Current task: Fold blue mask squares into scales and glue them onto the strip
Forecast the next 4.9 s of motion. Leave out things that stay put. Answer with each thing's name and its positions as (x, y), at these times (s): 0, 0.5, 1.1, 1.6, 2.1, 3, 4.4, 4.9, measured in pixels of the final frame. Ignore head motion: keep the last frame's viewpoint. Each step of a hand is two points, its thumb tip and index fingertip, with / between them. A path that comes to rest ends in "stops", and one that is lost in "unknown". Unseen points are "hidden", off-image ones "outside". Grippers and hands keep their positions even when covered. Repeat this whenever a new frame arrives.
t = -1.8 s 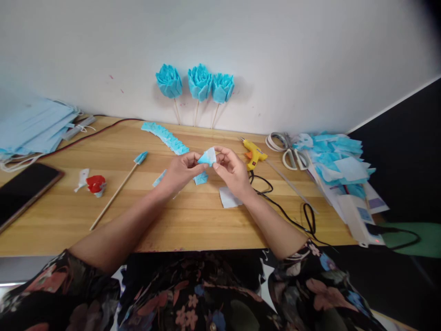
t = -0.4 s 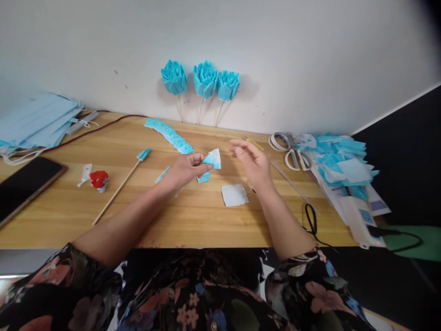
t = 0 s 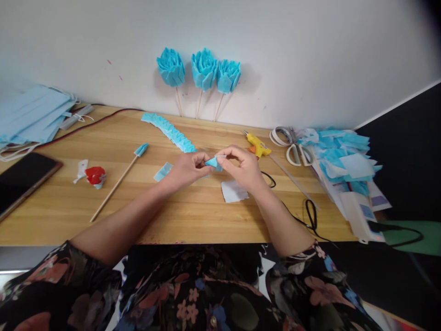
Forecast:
small blue and white mask square: (214, 163) (218, 161) (212, 153) (212, 151) (212, 153) (210, 154) (217, 164) (217, 165)
left hand: (213, 169)/(208, 171) (217, 163)/(211, 169) (212, 155)/(202, 165) (212, 154)/(202, 164) (208, 145)/(201, 165) (210, 160)/(206, 164) (216, 164)/(209, 172) (216, 163)/(209, 174)
right hand: (217, 159)/(215, 158) (220, 154)/(218, 157) (226, 151)/(221, 138) (219, 158)/(217, 136) (219, 158)/(218, 135) (221, 152)/(216, 140) (220, 152)/(220, 160) (217, 153)/(216, 146)

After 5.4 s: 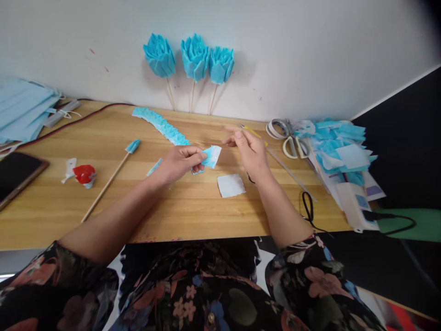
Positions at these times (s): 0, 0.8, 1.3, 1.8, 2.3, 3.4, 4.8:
right hand: (233, 131)/(223, 130) (218, 149)/(213, 152) (218, 148)/(213, 134) (217, 147)/(213, 136) (218, 149)/(210, 145) (213, 155)/(209, 136) (214, 153)/(210, 136)

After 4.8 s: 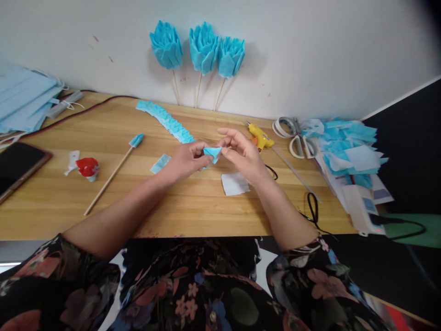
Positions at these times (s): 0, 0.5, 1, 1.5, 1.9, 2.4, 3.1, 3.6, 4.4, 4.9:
small blue and white mask square: (214, 153) (210, 143) (213, 143) (214, 144) (214, 144) (213, 143) (213, 144) (213, 145) (218, 151) (216, 150)
left hand: (212, 160)/(209, 161) (212, 150)/(207, 150) (216, 153)/(210, 154) (213, 144)/(208, 152) (213, 144)/(209, 153) (217, 151)/(209, 155) (216, 146)/(208, 151) (214, 146)/(208, 153) (217, 150)/(209, 162) (218, 158)/(212, 157)
right hand: (220, 150)/(216, 132) (215, 152)/(214, 126) (215, 151)/(216, 125) (214, 152)/(214, 128) (214, 152)/(214, 129) (215, 152)/(214, 128) (215, 152)/(214, 129) (216, 149)/(214, 129) (225, 142)/(223, 144) (223, 141)/(223, 145)

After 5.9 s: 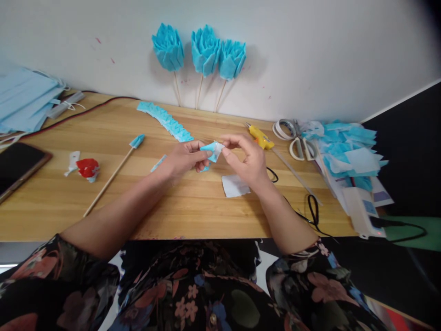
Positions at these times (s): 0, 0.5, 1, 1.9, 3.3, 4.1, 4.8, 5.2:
left hand: (215, 154)/(207, 156) (218, 163)/(209, 164) (216, 157)/(208, 160) (216, 150)/(210, 152) (215, 152)/(209, 153) (213, 148)/(208, 153) (212, 143)/(209, 152) (211, 150)/(205, 155)
right hand: (223, 149)/(216, 141) (219, 156)/(210, 137) (224, 151)/(212, 132) (225, 153)/(217, 123) (217, 153)/(221, 158) (215, 153)/(219, 158) (219, 149)/(223, 155) (218, 150)/(218, 158)

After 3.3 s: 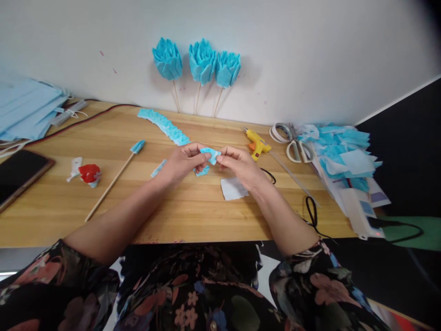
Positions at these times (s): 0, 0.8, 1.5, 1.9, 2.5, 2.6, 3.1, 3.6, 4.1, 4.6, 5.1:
left hand: (213, 156)/(208, 157) (212, 153)/(206, 157) (210, 148)/(207, 156) (210, 154)/(203, 159) (210, 155)/(204, 159) (209, 152)/(205, 158) (208, 150)/(204, 157) (207, 144)/(205, 153) (208, 154)/(203, 159) stops
right hand: (215, 157)/(219, 161) (213, 157)/(217, 161) (217, 153)/(221, 159) (216, 154)/(216, 162) (214, 157)/(217, 165) (214, 156)/(217, 165) (213, 160)/(218, 167) (215, 157)/(219, 165) (214, 157)/(215, 165) (226, 145)/(219, 133) (228, 139)/(223, 124)

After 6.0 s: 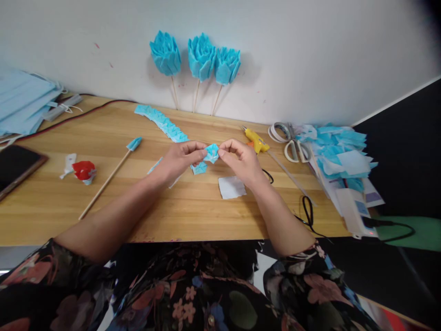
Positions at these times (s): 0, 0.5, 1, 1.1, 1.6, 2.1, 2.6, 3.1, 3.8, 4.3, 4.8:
small blue and white mask square: (212, 153) (213, 150) (213, 155) (214, 157) (219, 157) (218, 155) (216, 157) (216, 161) (212, 146) (212, 150) (215, 149)
left hand: (209, 152)/(208, 157) (212, 153)/(204, 162) (211, 159)/(205, 165) (211, 161)/(205, 167) (211, 157)/(214, 156) (214, 160)/(212, 164) (211, 160)/(207, 168) (214, 162)/(207, 170) (207, 151)/(201, 161) (209, 155)/(205, 162) (211, 154)/(206, 162)
right hand: (217, 151)/(218, 155) (217, 147)/(219, 153) (214, 154)/(210, 142) (213, 157)/(208, 143) (218, 150)/(215, 131) (219, 147)/(218, 128) (214, 149)/(213, 135) (214, 156)/(217, 158) (220, 152)/(217, 147) (217, 153)/(217, 154) (218, 152)/(218, 135)

